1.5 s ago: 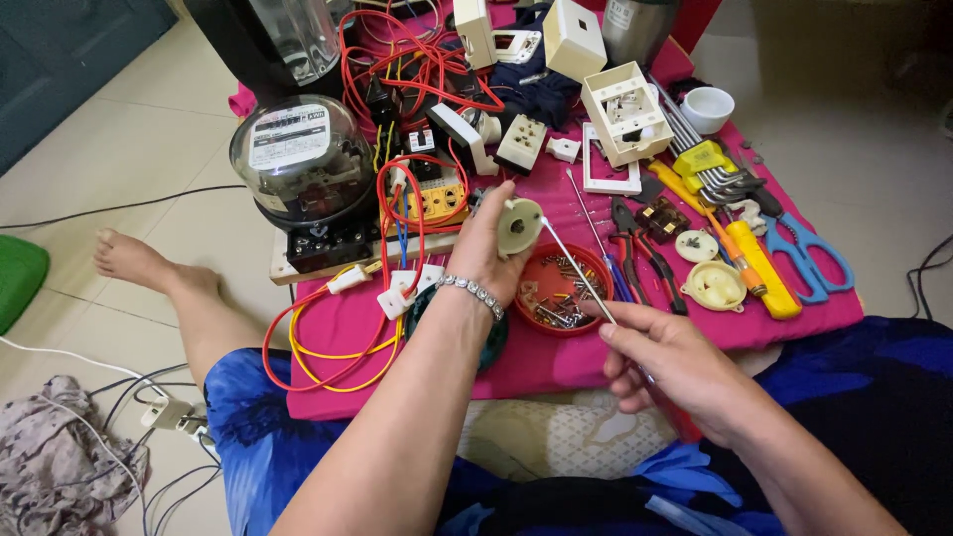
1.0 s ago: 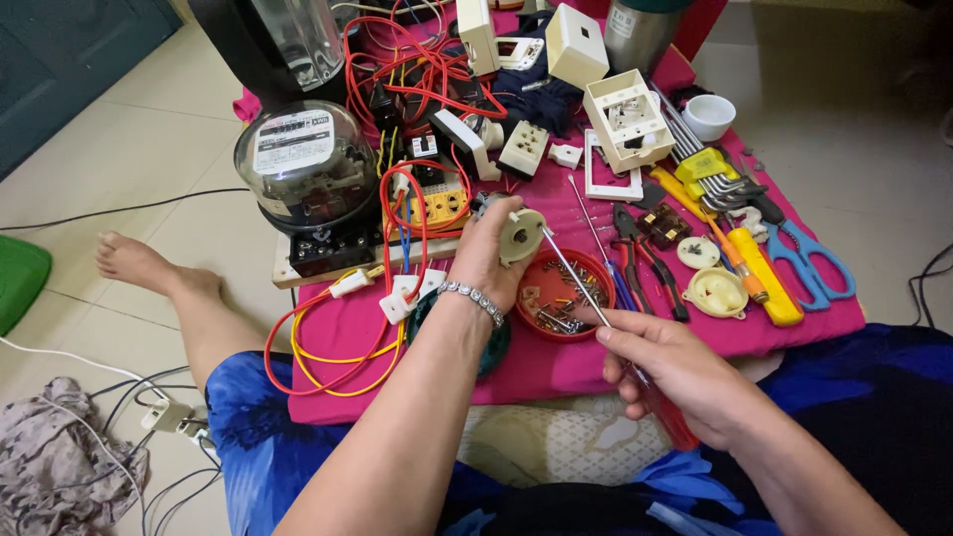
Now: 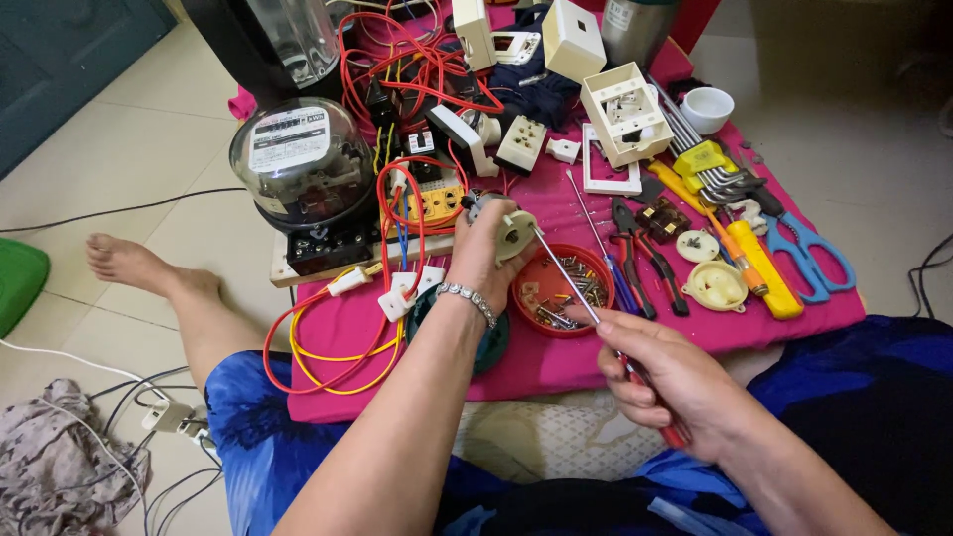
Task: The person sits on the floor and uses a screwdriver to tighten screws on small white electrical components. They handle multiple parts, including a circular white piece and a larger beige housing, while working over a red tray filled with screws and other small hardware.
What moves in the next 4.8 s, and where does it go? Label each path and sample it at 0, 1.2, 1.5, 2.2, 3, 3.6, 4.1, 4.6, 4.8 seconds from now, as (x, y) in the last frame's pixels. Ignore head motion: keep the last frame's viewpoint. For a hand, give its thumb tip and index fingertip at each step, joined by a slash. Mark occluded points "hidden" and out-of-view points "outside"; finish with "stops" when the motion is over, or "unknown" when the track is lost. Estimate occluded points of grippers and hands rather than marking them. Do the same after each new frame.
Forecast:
long red-handled screwdriver: (609, 337) (613, 314) (615, 315) (616, 307) (618, 316) (619, 314) (631, 307) stops
right hand: (606, 328)/(569, 312) (637, 325)/(610, 309) (651, 322)/(607, 325) (646, 332)/(624, 309) (651, 340)/(622, 327) (661, 327)/(628, 322) (659, 347)/(641, 313) stops

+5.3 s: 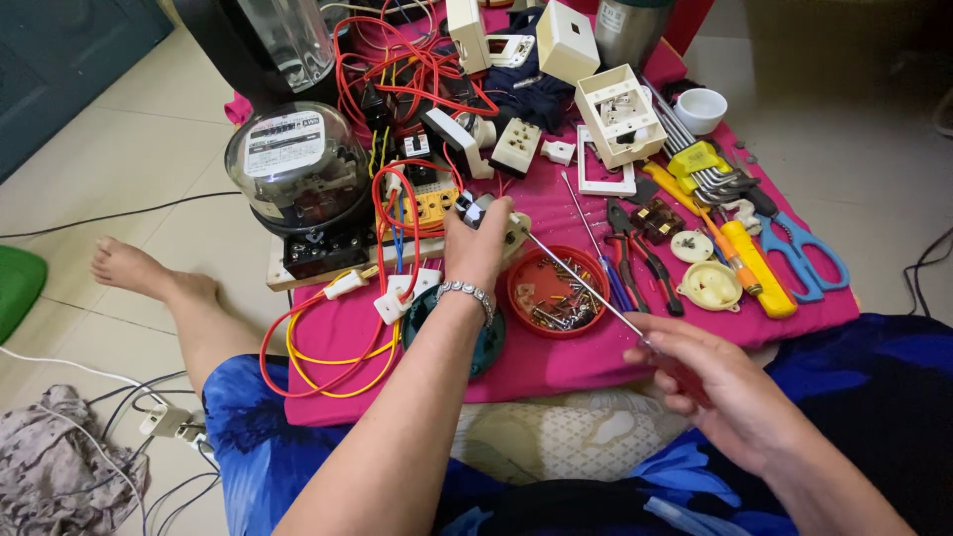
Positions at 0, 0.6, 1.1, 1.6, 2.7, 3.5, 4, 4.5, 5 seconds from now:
long red-handled screwdriver: (618, 314) (620, 314) (623, 312) (626, 309) (626, 310) (628, 316) (633, 322) stops
left hand: (505, 201)/(485, 206) (509, 206)/(482, 208) (511, 208)/(476, 205) (513, 207)/(472, 205) (515, 207)/(472, 207) (517, 210)/(470, 204) (509, 203)/(463, 197) (496, 200)/(459, 194) (497, 200)/(463, 201)
right hand: (656, 335)/(623, 321) (651, 342)/(627, 323) (653, 336)/(630, 320) (658, 334)/(633, 317) (654, 333)/(632, 315) (660, 338)/(638, 319) (666, 343)/(646, 330) stops

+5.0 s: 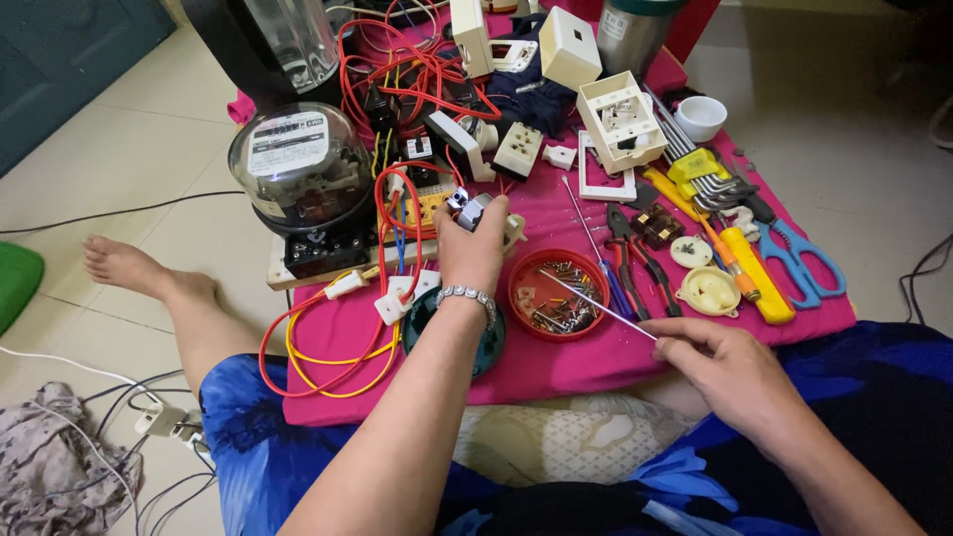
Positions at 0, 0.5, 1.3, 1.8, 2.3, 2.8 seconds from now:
long red-handled screwdriver: (636, 328) (628, 326) (627, 321) (621, 321) (622, 316) (621, 313)
right hand: (665, 348)/(650, 334) (660, 345)/(641, 332) (658, 341)/(635, 328) (653, 341)/(632, 325) (652, 335)/(631, 320) (650, 331)/(630, 317)

